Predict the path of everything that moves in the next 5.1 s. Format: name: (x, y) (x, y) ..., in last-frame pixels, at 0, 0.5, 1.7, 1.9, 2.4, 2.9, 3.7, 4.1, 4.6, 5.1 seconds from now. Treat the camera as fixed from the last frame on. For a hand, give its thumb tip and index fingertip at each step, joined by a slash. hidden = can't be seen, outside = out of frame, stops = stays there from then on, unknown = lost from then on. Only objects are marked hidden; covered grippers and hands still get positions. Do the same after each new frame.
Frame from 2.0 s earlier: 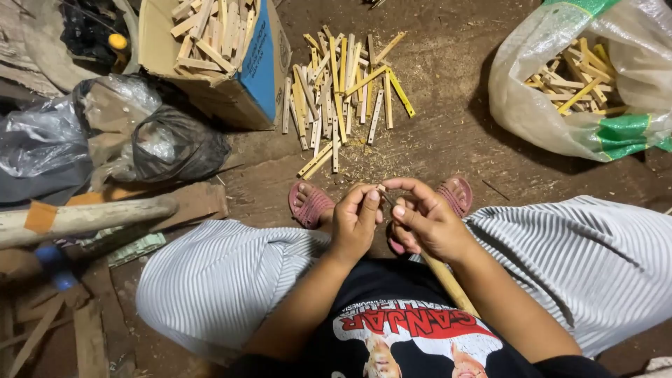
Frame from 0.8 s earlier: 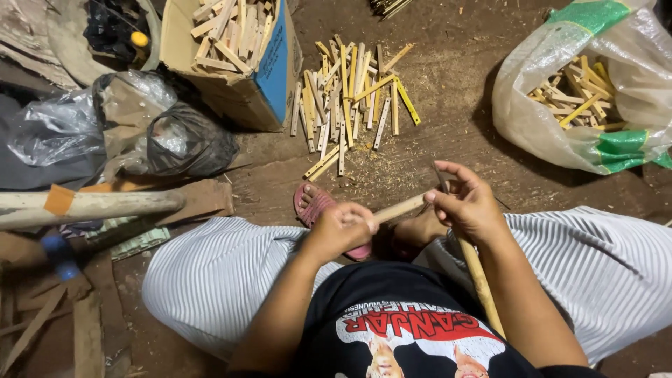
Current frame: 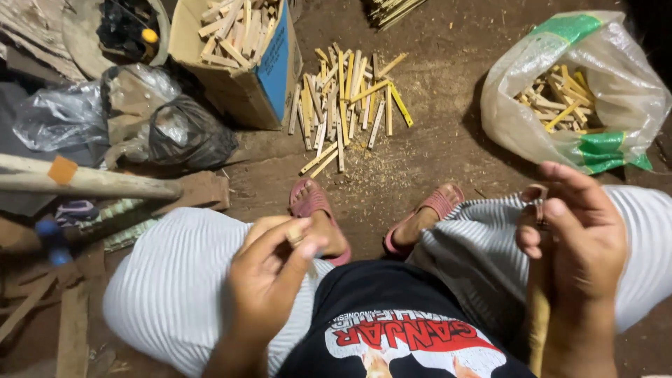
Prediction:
carving knife with long wooden handle: (540, 289) (547, 331) (452, 217) (459, 209) (442, 215) (452, 223) (465, 220) (461, 213) (442, 205) (450, 206)
pale wooden stick with holes: (302, 252) (324, 261) (398, 168) (397, 162) (392, 158) (407, 175) (412, 153) (409, 161) (393, 147) (406, 149)
left hand: (310, 245)/(308, 224) (335, 257)/(333, 233) (402, 155)/(401, 144) (404, 146)/(403, 134) (396, 152)/(393, 148) (410, 168)/(402, 164) (412, 144)/(411, 143) (404, 150)/(412, 153) (391, 140)/(395, 141) (401, 143)/(401, 143)
right hand: (548, 201)/(548, 170) (567, 255)/(573, 221) (418, 159)/(411, 140) (433, 152)/(428, 132) (409, 165)/(402, 142) (422, 165)/(413, 146) (427, 162)/(417, 139) (433, 151)/(425, 133) (408, 157)/(399, 133) (418, 155)/(410, 133)

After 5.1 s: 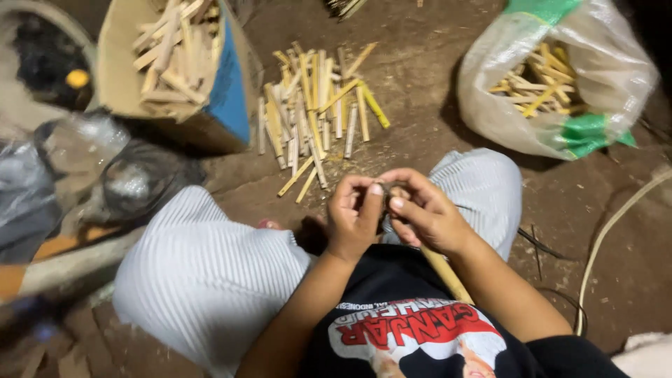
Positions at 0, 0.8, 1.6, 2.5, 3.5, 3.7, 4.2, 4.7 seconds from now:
carving knife with long wooden handle: (433, 257) (430, 250) (427, 257) (426, 250) (465, 235) (451, 219) (413, 235) (407, 249)
pale wooden stick with holes: (380, 195) (377, 189) (368, 197) (345, 185) (539, 86) stops
pale wooden stick with holes: (317, 164) (317, 164) (317, 164) (317, 164) (333, 171) (335, 172) (360, 194) (339, 192)
yellowish wooden stick: (316, 133) (316, 133) (316, 133) (316, 133) (310, 133) (317, 137) (322, 147) (322, 147)
left hand: (375, 187)/(374, 185) (369, 177)/(382, 179) (349, 180)/(368, 189) (297, 161)/(320, 161) (321, 160)/(310, 156) (340, 159)/(330, 157) (359, 204)/(357, 180) (335, 189)/(332, 168)
right hand: (394, 202)/(383, 178) (394, 195)/(385, 169) (388, 204)/(378, 173) (379, 212)/(376, 182) (441, 182)/(433, 168) (426, 155)/(416, 145) (370, 185)/(358, 168) (364, 199)/(355, 171)

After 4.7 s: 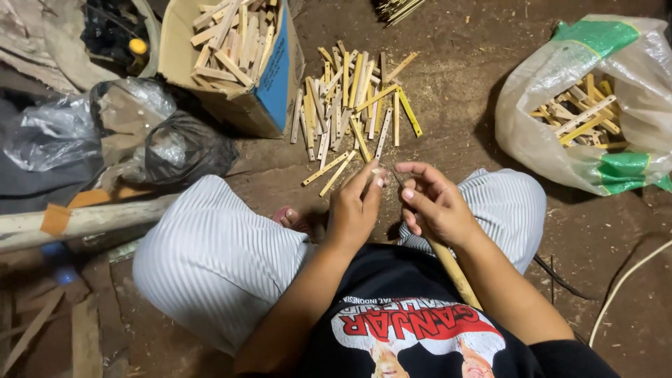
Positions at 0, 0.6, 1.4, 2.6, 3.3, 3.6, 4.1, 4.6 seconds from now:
carving knife with long wooden handle: (439, 248) (425, 242) (448, 230) (425, 238) (428, 243) stops
pale wooden stick with holes: (377, 184) (368, 178) (365, 185) (364, 174) (369, 177) stops
left hand: (377, 179)/(377, 158) (374, 181)/(376, 170) (370, 176)/(371, 161) (373, 173)/(370, 171) (375, 175)/(378, 171) (377, 178)/(380, 178) (378, 177)/(379, 174) (379, 181)/(376, 179)
right hand: (404, 193)/(398, 165) (385, 189)/(378, 166) (417, 167)/(408, 149) (389, 187)/(377, 166) (393, 192)/(385, 166) (393, 193)/(383, 169) stops

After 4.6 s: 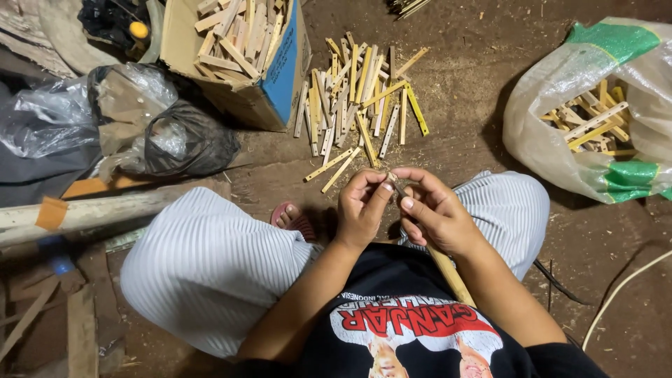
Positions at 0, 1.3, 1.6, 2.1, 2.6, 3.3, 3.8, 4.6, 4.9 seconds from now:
carving knife with long wooden handle: (438, 254) (440, 253) (440, 253) (451, 246) (469, 249) (438, 254) (440, 253) (452, 251) (438, 259)
pale wooden stick with holes: (388, 186) (392, 186) (387, 188) (370, 213) (404, 211) (387, 185) (384, 185) (384, 189) (389, 192)
left hand: (388, 184)/(385, 182) (390, 184)/(394, 179) (388, 187)/(390, 184) (340, 178)/(361, 200) (405, 216)/(410, 199) (384, 193)/(388, 179) (388, 192)/(386, 180) (385, 185)/(393, 176) (387, 189)/(387, 185)
right hand: (403, 203)/(394, 173) (406, 202)/(399, 173) (405, 201)/(395, 178) (424, 189)/(418, 169) (425, 188)/(429, 152) (399, 196)/(393, 171) (403, 191)/(392, 171) (425, 191)/(421, 162) (404, 206)/(396, 177)

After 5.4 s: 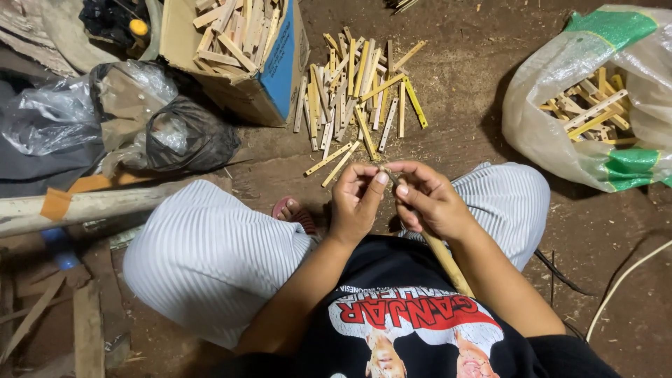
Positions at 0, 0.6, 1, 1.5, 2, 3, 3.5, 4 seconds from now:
carving knife with long wooden handle: (434, 242) (436, 245) (442, 238) (435, 243) (445, 236) (559, 222) (509, 220) (454, 222)
pale wooden stick with holes: (381, 176) (389, 179) (386, 177) (386, 180) (381, 197) (599, 110) (594, 118) (594, 118)
tan wooden stick: (402, 110) (402, 110) (402, 110) (402, 110) (402, 110) (402, 110) (398, 100) (402, 158)
left hand: (381, 176)/(377, 175) (386, 179)/(387, 176) (378, 172)/(383, 169) (383, 175)/(387, 173) (372, 160)/(391, 157) (409, 142)/(420, 125) (423, 125)/(423, 121) (403, 167)/(398, 145)
right hand: (399, 190)/(388, 168) (402, 195)/(393, 166) (413, 186)/(403, 157) (402, 195)/(393, 167) (417, 181)/(406, 165) (603, 137)/(609, 134) (506, 150)/(494, 138) (419, 163)/(413, 135)

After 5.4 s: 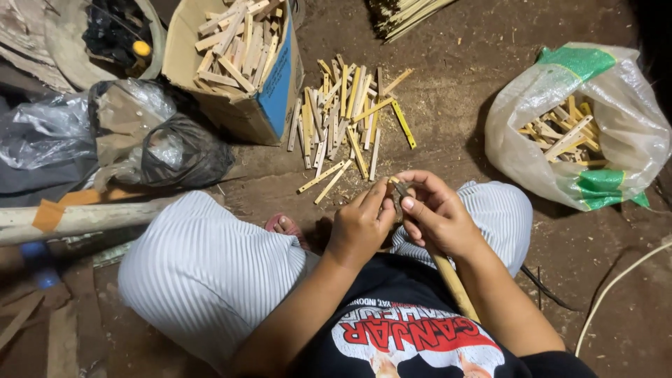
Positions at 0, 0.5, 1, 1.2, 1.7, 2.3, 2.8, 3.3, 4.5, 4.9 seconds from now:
carving knife with long wooden handle: (442, 262) (441, 257) (439, 258) (438, 260) (437, 256) (446, 249) (437, 259) (435, 259) (438, 262) (442, 248)
tan wooden stick: (392, 190) (390, 189) (391, 187) (390, 190) (387, 191) (384, 189) (387, 188) (384, 190) (386, 191) (366, 212)
left hand: (386, 200)/(388, 179) (387, 197)/(388, 178) (390, 188)/(392, 179) (388, 188)/(390, 186) (385, 188)/(385, 190) (372, 181)/(392, 186) (381, 185)/(388, 190) (380, 185)/(387, 192) (375, 188)/(385, 186) (349, 184)/(375, 202)
right hand: (404, 203)/(396, 177) (406, 198)/(398, 176) (409, 203)/(399, 174) (404, 205)/(394, 177) (405, 203)/(395, 180) (424, 195)/(418, 166) (400, 203)/(391, 177) (398, 203)/(389, 179) (401, 208)/(394, 180) (416, 192)/(408, 173)

